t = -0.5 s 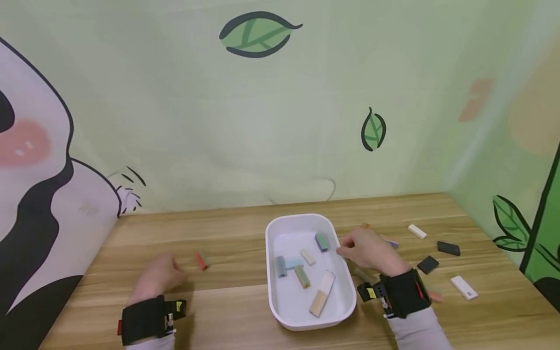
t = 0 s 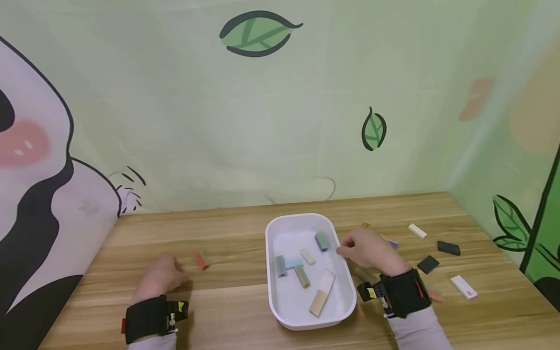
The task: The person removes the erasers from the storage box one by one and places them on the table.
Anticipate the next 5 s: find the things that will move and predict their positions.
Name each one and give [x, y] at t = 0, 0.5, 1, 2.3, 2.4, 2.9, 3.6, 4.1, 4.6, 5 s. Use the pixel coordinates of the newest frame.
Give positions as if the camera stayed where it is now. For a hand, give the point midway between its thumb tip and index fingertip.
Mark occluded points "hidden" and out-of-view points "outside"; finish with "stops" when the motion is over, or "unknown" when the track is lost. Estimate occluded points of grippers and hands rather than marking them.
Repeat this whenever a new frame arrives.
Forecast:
grey-blue eraser: [280, 265] [280, 265] [280, 265] hidden hidden hidden [287, 254] [213, 241] [156, 259] hidden
left hand: [189, 268] [191, 255] [222, 236] [282, 259] [282, 260] [284, 261] [285, 246] [222, 236] [171, 248] [140, 270]

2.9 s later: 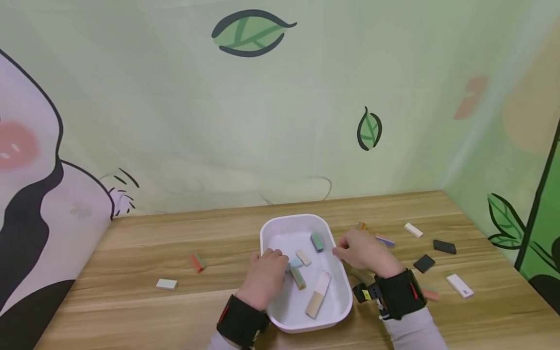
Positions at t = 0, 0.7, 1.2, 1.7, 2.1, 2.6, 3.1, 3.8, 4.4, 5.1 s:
grey-blue eraser: hidden [283, 256] [208, 244] [150, 262] hidden hidden hidden [106, 296] stops
left hand: [281, 262] [281, 247] [217, 238] [165, 251] [134, 273] [128, 279] [126, 278] [184, 239] [286, 256] [297, 272]

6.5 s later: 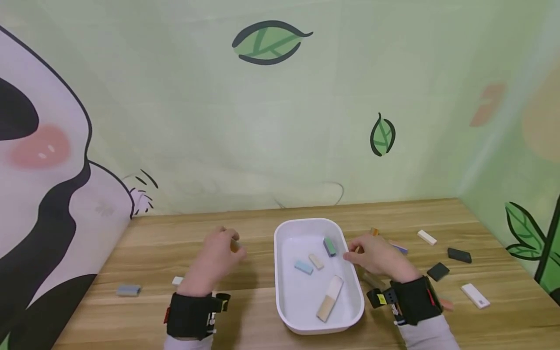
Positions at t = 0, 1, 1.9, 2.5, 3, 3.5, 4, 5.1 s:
orange and green eraser: [235, 246] hidden hidden hidden hidden [160, 268] stops
left hand: [242, 239] [171, 249] [172, 254] [173, 248] [192, 229] [259, 229] [294, 259] [297, 272]

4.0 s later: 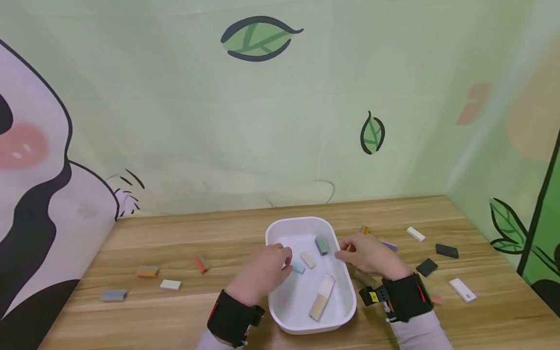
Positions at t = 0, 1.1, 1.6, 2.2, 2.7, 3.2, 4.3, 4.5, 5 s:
light blue eraser: [297, 266] hidden hidden hidden [273, 261] [187, 246] [174, 260] stops
left hand: [286, 258] [289, 271] [287, 267] [285, 266] [272, 250] [199, 240] [182, 253] [183, 248] [206, 227]

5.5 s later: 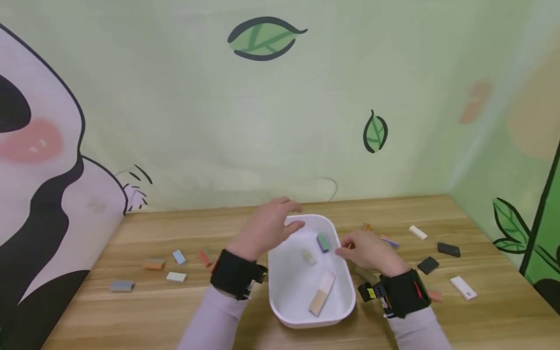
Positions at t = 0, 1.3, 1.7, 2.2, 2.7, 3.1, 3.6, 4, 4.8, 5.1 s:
green and purple eraser: [323, 242] hidden hidden [306, 222] [250, 255] [230, 273] [231, 273] [230, 275] stops
left hand: [297, 216] [319, 238] [320, 241] [301, 225] [252, 252] [234, 269] [235, 267] [243, 254] [303, 239] [309, 242]

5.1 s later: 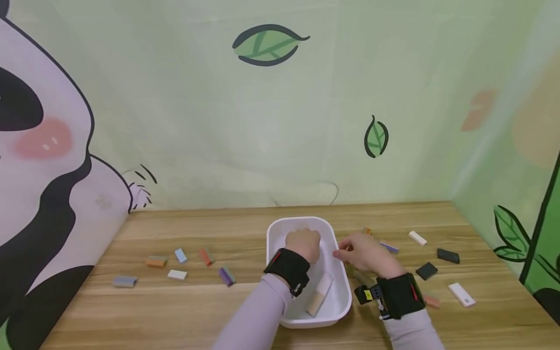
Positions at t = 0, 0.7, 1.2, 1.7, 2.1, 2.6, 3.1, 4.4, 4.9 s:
small cream eraser: hidden hidden [281, 245] [206, 271] [186, 294] [185, 298] stops
left hand: [308, 244] [305, 248] [277, 238] [215, 265] [195, 286] [193, 289] [198, 290] [315, 288] [322, 293]

